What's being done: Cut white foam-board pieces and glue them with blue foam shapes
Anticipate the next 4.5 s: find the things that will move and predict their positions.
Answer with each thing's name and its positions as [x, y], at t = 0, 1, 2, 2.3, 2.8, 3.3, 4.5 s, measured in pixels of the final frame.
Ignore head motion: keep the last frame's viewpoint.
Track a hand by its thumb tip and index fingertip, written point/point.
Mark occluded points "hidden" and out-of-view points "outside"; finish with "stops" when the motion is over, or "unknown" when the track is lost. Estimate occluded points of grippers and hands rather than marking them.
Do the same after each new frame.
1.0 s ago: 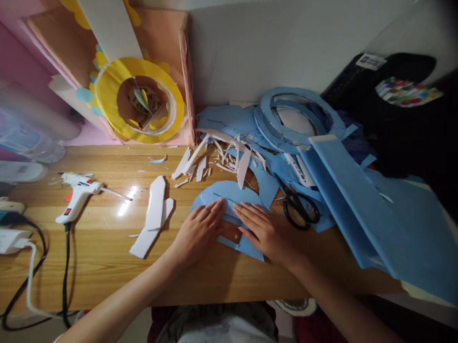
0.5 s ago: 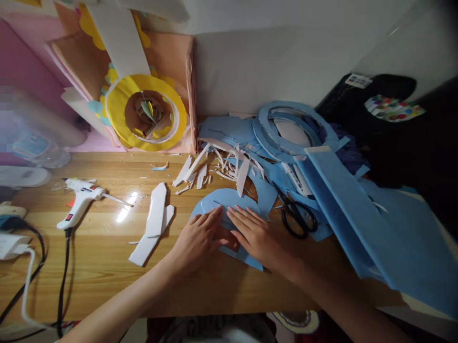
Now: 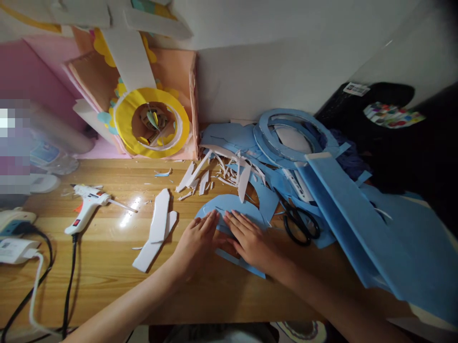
rounded blue foam sheet with glued strip: [230, 225] [229, 224] [228, 226] [231, 229] [235, 235] [233, 250] [215, 201]
black-handled scissors: [294, 218] [294, 218] [294, 218] [294, 218] [294, 218] [294, 218] [247, 284]
left hand: [222, 237]/[218, 217] [224, 236]/[219, 216] [226, 237]/[218, 218] [215, 228]/[211, 213] [214, 283]/[223, 278] [236, 244]/[234, 243] [215, 200]/[208, 193]
right hand: [233, 236]/[223, 217] [235, 250]/[240, 220] [230, 248]/[223, 219] [255, 225]/[245, 212] [254, 216]/[256, 216] [262, 235]/[257, 228] [264, 310]/[221, 299]

